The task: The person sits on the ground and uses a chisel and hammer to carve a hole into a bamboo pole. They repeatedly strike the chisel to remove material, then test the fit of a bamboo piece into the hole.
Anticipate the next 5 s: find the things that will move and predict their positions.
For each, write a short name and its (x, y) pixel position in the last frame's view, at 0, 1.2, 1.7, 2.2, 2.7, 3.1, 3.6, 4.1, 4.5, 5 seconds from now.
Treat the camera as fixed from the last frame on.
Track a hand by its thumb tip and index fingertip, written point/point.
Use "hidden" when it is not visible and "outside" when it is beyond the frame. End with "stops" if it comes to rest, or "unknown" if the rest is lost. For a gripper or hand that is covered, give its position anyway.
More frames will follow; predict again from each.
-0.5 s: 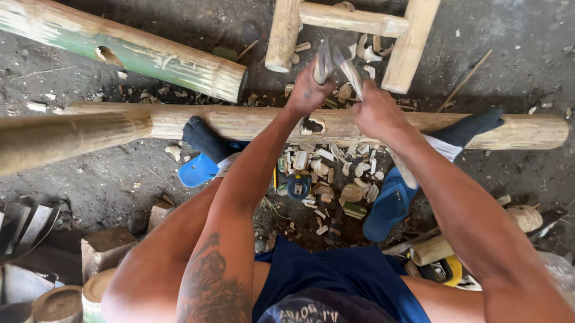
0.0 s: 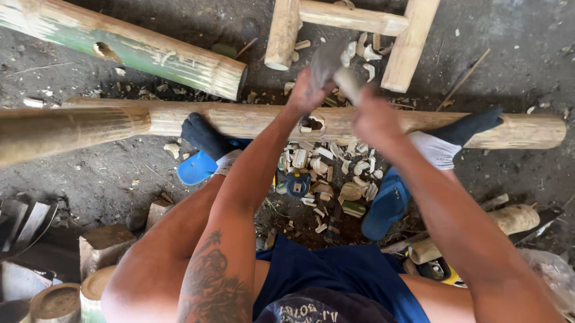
claw hammer with wooden handle: (349, 85) (431, 96) (533, 48) (381, 82) (365, 130) (392, 130) (364, 119) (343, 121) (406, 119) (366, 135)
chisel with wooden handle: hidden (327, 85) (323, 86) (321, 93) (340, 127) (324, 89) (313, 99) (311, 105) (309, 110) (327, 121)
left hand: (329, 95)/(330, 81) (335, 95)/(336, 67) (331, 97)/(335, 71) (330, 101)/(330, 82) (339, 138)/(342, 127) (340, 95)/(336, 70) (333, 108)/(322, 85) (326, 120)/(318, 92) (324, 117)/(315, 95) (341, 118)/(341, 109)
right hand: (358, 109)/(364, 93) (412, 113)/(414, 99) (457, 68)/(466, 45) (376, 109)/(380, 95) (365, 147)/(367, 141) (385, 146)/(387, 141) (361, 137)/(364, 124) (349, 139)/(355, 122) (376, 125)/(383, 117) (366, 152)/(369, 146)

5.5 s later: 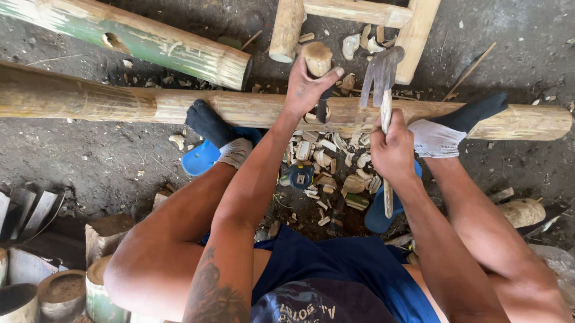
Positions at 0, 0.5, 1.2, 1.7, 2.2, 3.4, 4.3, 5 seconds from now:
claw hammer with wooden handle: (386, 109) (383, 98) (328, 80) (346, 84) (355, 86) (412, 91) (413, 63) (366, 44)
chisel with wooden handle: (319, 72) (299, 80) (299, 82) (294, 89) (300, 100) (328, 46) (325, 47) (334, 53)
left hand: (341, 72)/(326, 50) (317, 74)/(303, 62) (315, 85)/(301, 72) (320, 95)/(307, 82) (322, 99)/(310, 87) (346, 39)/(332, 23) (339, 43)/(328, 23) (349, 53)/(337, 37)
right hand: (381, 125)/(382, 120) (380, 115)/(381, 107) (344, 97)/(345, 73) (341, 90)/(344, 74) (349, 99)/(354, 76) (408, 110)/(406, 106) (410, 83)/(407, 75) (383, 68)/(388, 52)

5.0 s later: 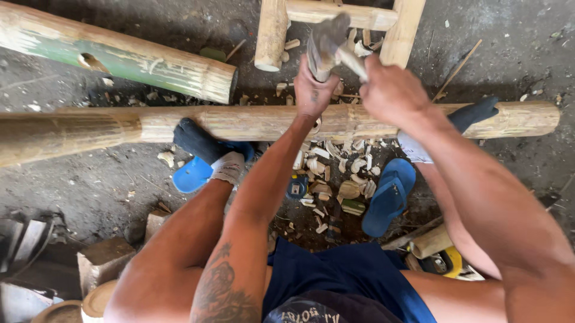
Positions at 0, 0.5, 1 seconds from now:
claw hammer with wooden handle: (352, 65) (355, 62) (355, 86)
chisel with wooden handle: (320, 72) (322, 73) (329, 88)
left hand: (335, 72)/(322, 55) (337, 73)/(324, 57) (342, 91)/(323, 63)
right hand: (371, 89)/(375, 72) (366, 87)/(373, 64) (369, 102)/(374, 83)

